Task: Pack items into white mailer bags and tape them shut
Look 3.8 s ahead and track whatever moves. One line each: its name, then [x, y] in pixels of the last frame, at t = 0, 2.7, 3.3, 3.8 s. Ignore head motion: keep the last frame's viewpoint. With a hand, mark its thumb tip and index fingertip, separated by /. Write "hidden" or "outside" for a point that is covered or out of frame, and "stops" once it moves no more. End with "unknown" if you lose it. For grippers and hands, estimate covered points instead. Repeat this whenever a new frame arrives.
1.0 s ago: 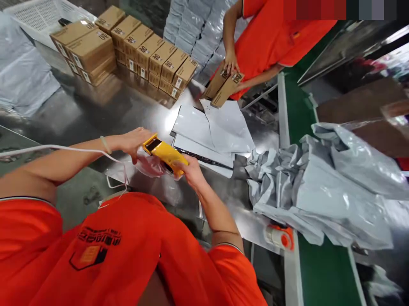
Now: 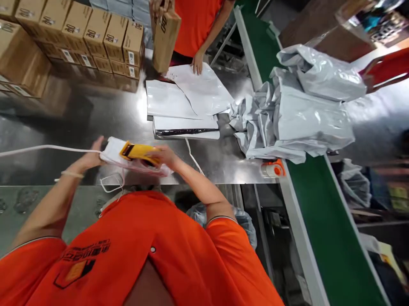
yellow tape dispenser: [141, 155] [139, 154] [157, 162] [148, 163]
filled white mailer bag: [131, 160] [90, 160] [91, 154] [95, 158]
left hand: [115, 162]/[108, 129] [81, 157]/[59, 134] [112, 169]/[115, 149] [115, 169]/[118, 150]
right hand: [145, 153]/[151, 156] [142, 156]/[147, 156] [159, 167]/[168, 166] [146, 160]/[153, 162]

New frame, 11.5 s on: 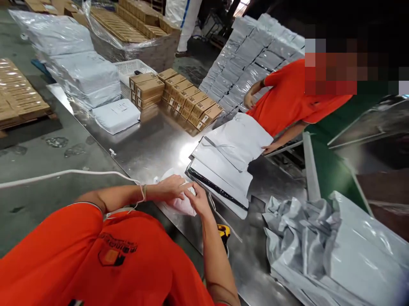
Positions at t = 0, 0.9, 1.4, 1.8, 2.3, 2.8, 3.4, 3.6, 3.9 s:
yellow tape dispenser: [223, 235] [223, 235] [225, 241] [223, 237] [203, 192] [203, 197] [195, 191] [195, 189] [197, 197]
left hand: [182, 197]/[188, 187] [178, 196]/[188, 183] [182, 181]/[185, 181] [182, 180]/[183, 176] [182, 182]/[181, 178] [194, 176]/[187, 182] [166, 169]/[162, 171] [165, 174]/[161, 165] [166, 192]/[181, 165]

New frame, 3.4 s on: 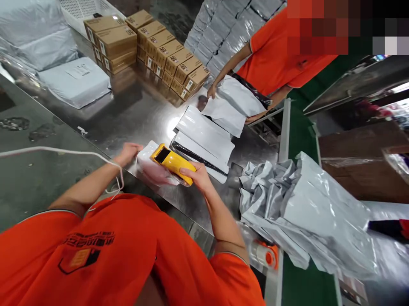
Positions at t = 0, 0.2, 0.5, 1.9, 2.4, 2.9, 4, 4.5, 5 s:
yellow tape dispenser: [174, 163] [173, 161] [175, 169] [115, 133] [167, 167] hidden [168, 145] [159, 147] [151, 150]
filled white mailer bag: [153, 167] [155, 165] [158, 171] [118, 143] [125, 145] [125, 139] [138, 135] [121, 132] [106, 129]
left hand: [147, 144]/[143, 146] [146, 149]/[141, 140] [146, 167]/[162, 138] [94, 141]/[101, 109] [100, 145]/[114, 129] [141, 153]/[150, 134] [127, 138]/[137, 121] unknown
right hand: [176, 169]/[179, 171] [175, 166]/[178, 169] [175, 170]/[181, 174] [112, 130]/[123, 137] [164, 169]/[171, 173] unknown

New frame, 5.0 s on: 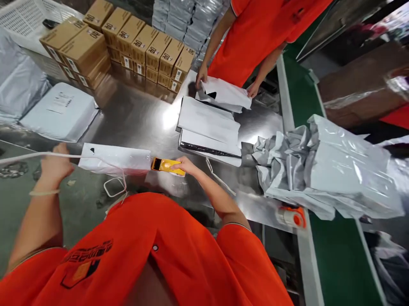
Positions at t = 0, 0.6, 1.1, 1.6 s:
yellow tape dispenser: [168, 167] [168, 163] [188, 179] [174, 171]
filled white mailer bag: [116, 160] [114, 159] [120, 156] [127, 153]
right hand: [166, 168]/[174, 169] [165, 157]/[170, 160] [187, 182]/[191, 183] [168, 169]/[175, 171]

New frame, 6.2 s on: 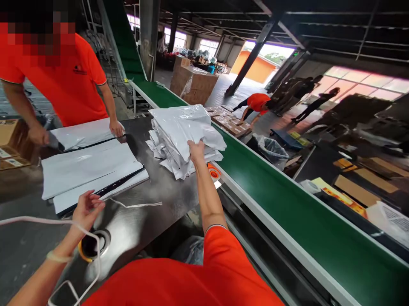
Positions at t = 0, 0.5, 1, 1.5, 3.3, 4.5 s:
filled white mailer bag: [189, 128] [23, 217] outside outside outside outside
left hand: [104, 203]/[93, 192] outside outside outside outside outside
right hand: [185, 140]/[185, 139] [44, 223]/[69, 206] unknown

